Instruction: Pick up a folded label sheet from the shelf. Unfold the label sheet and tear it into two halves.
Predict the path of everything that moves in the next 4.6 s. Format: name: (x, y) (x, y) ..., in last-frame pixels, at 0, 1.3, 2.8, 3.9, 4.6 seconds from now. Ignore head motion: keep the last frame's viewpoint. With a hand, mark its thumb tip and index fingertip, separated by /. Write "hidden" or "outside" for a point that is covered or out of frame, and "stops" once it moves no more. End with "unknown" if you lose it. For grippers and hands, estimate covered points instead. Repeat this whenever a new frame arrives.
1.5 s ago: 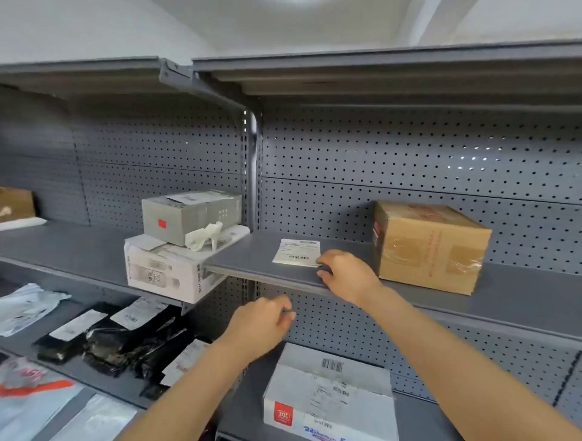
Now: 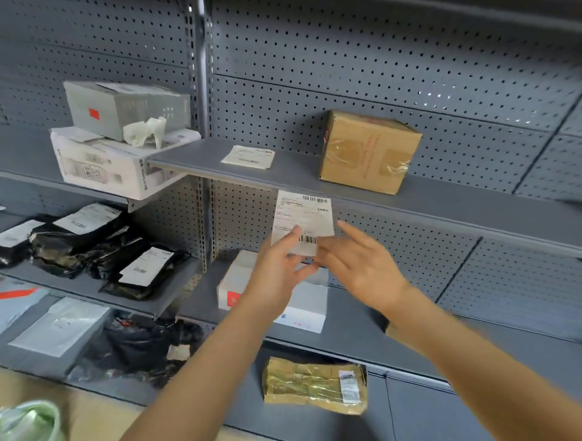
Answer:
white printed shipping label: (303, 223) (368, 362) outside (372, 404) (360, 390)
translucent label backing paper: hidden hidden hidden (419, 419) (430, 409)
left hand: (300, 230)/(307, 225) (326, 371)/(347, 369) (400, 440)/outside (343, 395)/(351, 407) (316, 386)/(324, 392)
right hand: (329, 245)/(326, 248) (463, 359)/(450, 363) outside (454, 416)/outside (486, 419)/outside

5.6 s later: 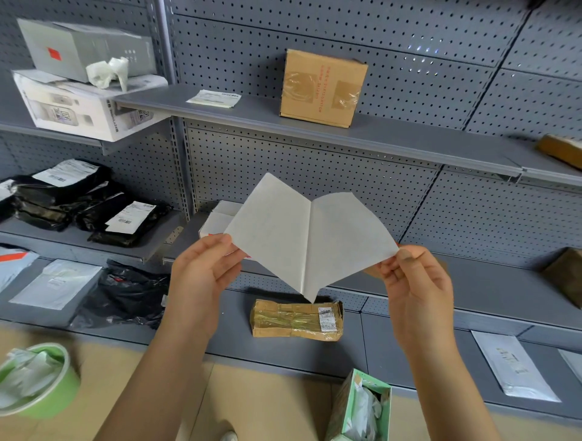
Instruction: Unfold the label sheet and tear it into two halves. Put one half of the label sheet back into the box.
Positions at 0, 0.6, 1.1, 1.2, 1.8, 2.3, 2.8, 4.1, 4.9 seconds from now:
white printed shipping label: (273, 232) (259, 231) (258, 232) (259, 233) (266, 236) (295, 241) (307, 247) (358, 333) (353, 351)
translucent label backing paper: (346, 241) (348, 244) (358, 251) (361, 253) (382, 265) (413, 277) (490, 290) (396, 391) (364, 401)
left hand: (232, 239)/(231, 234) (210, 238)/(211, 233) (204, 236)/(205, 231) (203, 237)/(206, 232) (210, 234)/(213, 230) (245, 238)/(244, 231) (295, 238)/(297, 233) (350, 317)/(353, 319) (348, 344)/(350, 344)
right hand: (398, 252)/(396, 260) (408, 254)/(410, 264) (424, 260)/(426, 268) (428, 261)/(431, 269) (453, 269)/(455, 272) (489, 286)/(492, 289) (515, 317)/(516, 319) (409, 408)/(405, 405) (375, 417)/(368, 416)

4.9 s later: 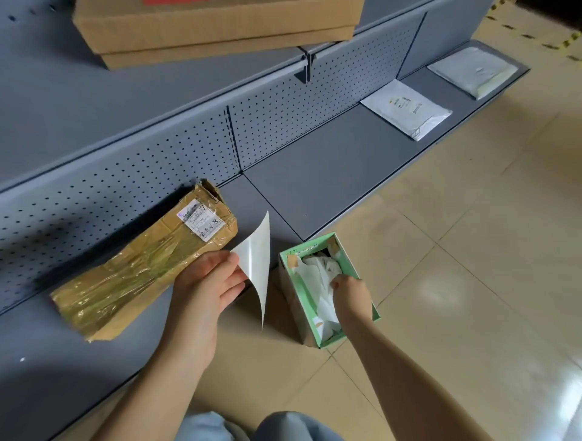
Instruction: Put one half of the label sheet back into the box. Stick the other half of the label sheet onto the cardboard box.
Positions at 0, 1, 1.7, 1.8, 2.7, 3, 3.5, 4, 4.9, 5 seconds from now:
white printed shipping label: (256, 261) (246, 222) hidden hidden hidden hidden hidden hidden hidden hidden
translucent label backing paper: (320, 286) (330, 338) (330, 338) (330, 338) (330, 338) (330, 338) hidden hidden hidden hidden
left hand: (237, 259)/(241, 256) (226, 230)/(231, 226) unknown
right hand: (345, 293)/(337, 299) (270, 294)/(302, 273) unknown

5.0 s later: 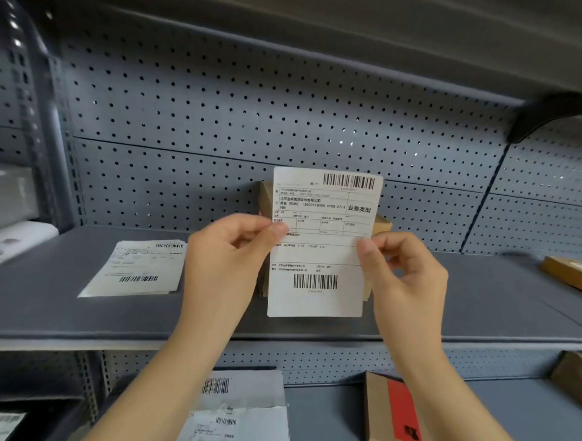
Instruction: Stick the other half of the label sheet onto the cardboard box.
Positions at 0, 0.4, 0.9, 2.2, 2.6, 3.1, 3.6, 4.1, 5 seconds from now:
white printed shipping label: (322, 242) (348, 175) (343, 160) (320, 190) (322, 198) (320, 199) (318, 202) (326, 198) (338, 192)
left hand: (282, 222)/(282, 227) (310, 154)/(308, 160) (314, 140)/(315, 143) (304, 191)/(296, 188) (314, 168)/(321, 176) (319, 167)/(298, 188) (312, 174)/(297, 193) (320, 176)/(328, 180) (336, 196)/(347, 206)
right hand: (361, 238)/(365, 253) (382, 174)/(384, 185) (371, 157)/(371, 164) (336, 193)/(343, 196) (334, 178)/(321, 178) (345, 184)/(323, 183) (333, 182)/(317, 183) (348, 185)/(330, 190) (357, 197)/(334, 214)

